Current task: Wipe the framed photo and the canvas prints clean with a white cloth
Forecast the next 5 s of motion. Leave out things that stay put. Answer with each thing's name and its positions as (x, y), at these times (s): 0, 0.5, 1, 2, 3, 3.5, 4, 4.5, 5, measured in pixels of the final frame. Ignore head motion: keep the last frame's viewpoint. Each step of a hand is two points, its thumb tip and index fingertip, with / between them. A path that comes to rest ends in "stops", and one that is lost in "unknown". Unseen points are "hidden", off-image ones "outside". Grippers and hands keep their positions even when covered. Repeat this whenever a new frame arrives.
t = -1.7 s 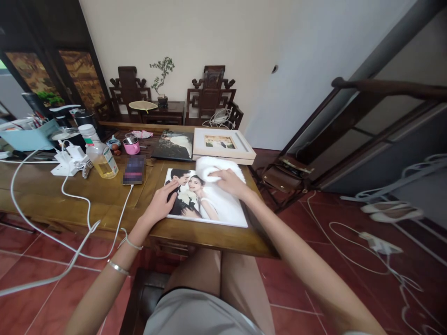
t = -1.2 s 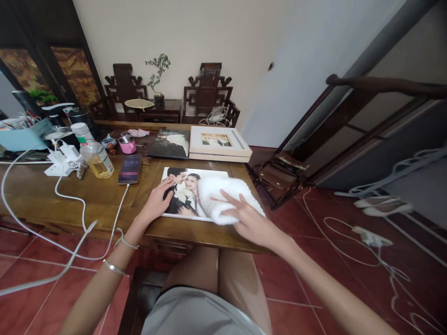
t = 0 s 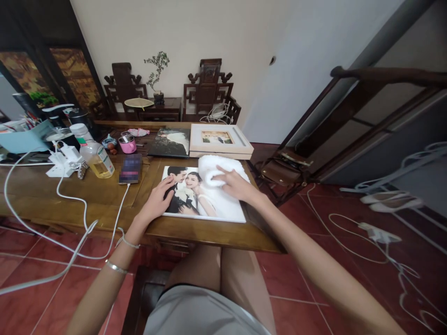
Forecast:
white fluffy cloth: (234, 217) (232, 218) (212, 170) (199, 182) (192, 204) (232, 181) (182, 167) (234, 200) (226, 174)
left hand: (174, 191)/(179, 183) (175, 190)/(179, 182) (174, 190)/(178, 180) (174, 190)/(178, 179) (167, 181)/(172, 172) (177, 191)/(180, 180) stops

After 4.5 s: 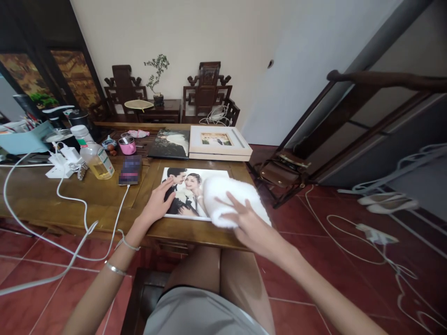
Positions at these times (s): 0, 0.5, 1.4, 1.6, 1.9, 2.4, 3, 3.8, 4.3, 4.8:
white fluffy cloth: (233, 201) (225, 175) (226, 182) (222, 170) (231, 198) (222, 175) (227, 213) (217, 204) (211, 172) (212, 209)
right hand: (242, 229)/(216, 220) (229, 190)/(212, 185) (235, 199)/(215, 194) (226, 183)/(210, 179) (244, 226)/(217, 219) (225, 192)/(208, 185) (240, 244)/(209, 236) (223, 231)/(198, 223) (208, 186)/(194, 180) (218, 238)/(192, 229)

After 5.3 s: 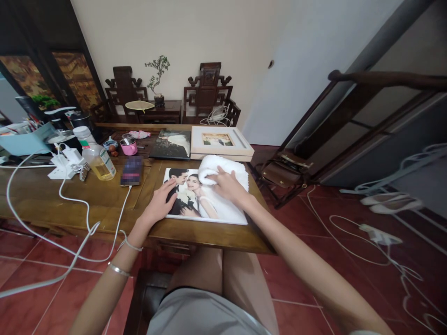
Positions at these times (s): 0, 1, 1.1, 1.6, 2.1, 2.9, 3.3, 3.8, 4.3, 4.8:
white fluffy cloth: (223, 173) (197, 169) (195, 168) (220, 169) (231, 219) (237, 210) (227, 180) (231, 218) (225, 172) (219, 217)

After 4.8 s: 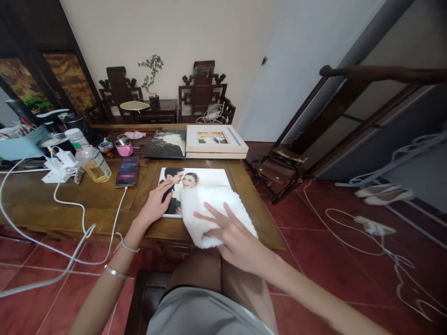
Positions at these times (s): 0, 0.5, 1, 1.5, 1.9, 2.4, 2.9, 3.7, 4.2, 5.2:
white fluffy cloth: (215, 215) (214, 168) (216, 204) (205, 173) (210, 210) (205, 172) (208, 198) (217, 215) (215, 177) (191, 169)
right hand: (230, 244)/(200, 239) (212, 181)/(198, 175) (229, 232)/(201, 225) (201, 190)/(187, 183) (220, 237)/(193, 231) (200, 187)/(187, 181) (215, 225)/(192, 216) (229, 246)/(202, 239) (209, 192)/(194, 184) (187, 183)/(175, 178)

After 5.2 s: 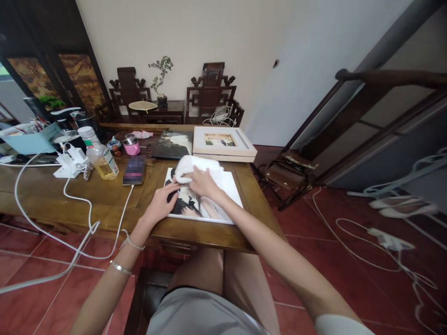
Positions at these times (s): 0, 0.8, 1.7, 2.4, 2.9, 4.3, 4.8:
white fluffy cloth: (198, 170) (233, 196) (234, 203) (211, 177) (216, 197) (192, 192) (239, 205)
left hand: (179, 193)/(184, 187) (179, 193)/(185, 187) (179, 193)/(184, 187) (179, 193)/(182, 183) (178, 192)/(181, 182) (166, 181)/(170, 172) (179, 192)/(183, 182)
right hand: (192, 184)/(180, 179) (240, 222)/(217, 215) (243, 232)/(215, 222) (207, 196)/(192, 187) (221, 223)/(198, 213) (192, 213)/(175, 208) (242, 231)/(221, 220)

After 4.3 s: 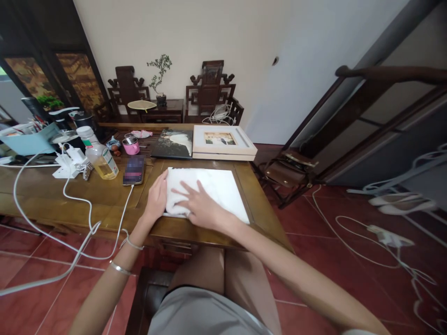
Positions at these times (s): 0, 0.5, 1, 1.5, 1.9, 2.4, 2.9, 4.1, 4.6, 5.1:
white fluffy cloth: (193, 192) (240, 204) (181, 168) (231, 174) (228, 211) (227, 178) (218, 187) (199, 176) (233, 196) (192, 199)
left hand: (166, 181)/(170, 171) (179, 191)/(184, 182) (178, 191)/(183, 185) (178, 190)/(182, 181) (179, 191)/(180, 180) (178, 191)/(180, 180) (178, 191)/(180, 180) (174, 190)/(181, 179) (175, 191)/(181, 180) (164, 180)/(169, 170)
right hand: (193, 213)/(175, 207) (243, 230)/(222, 219) (170, 176)/(164, 173) (228, 188)/(217, 182) (242, 238)/(215, 233) (225, 193)/(212, 187) (218, 205)/(204, 201) (196, 193)/(184, 186) (233, 216)/(214, 209) (193, 223)/(174, 217)

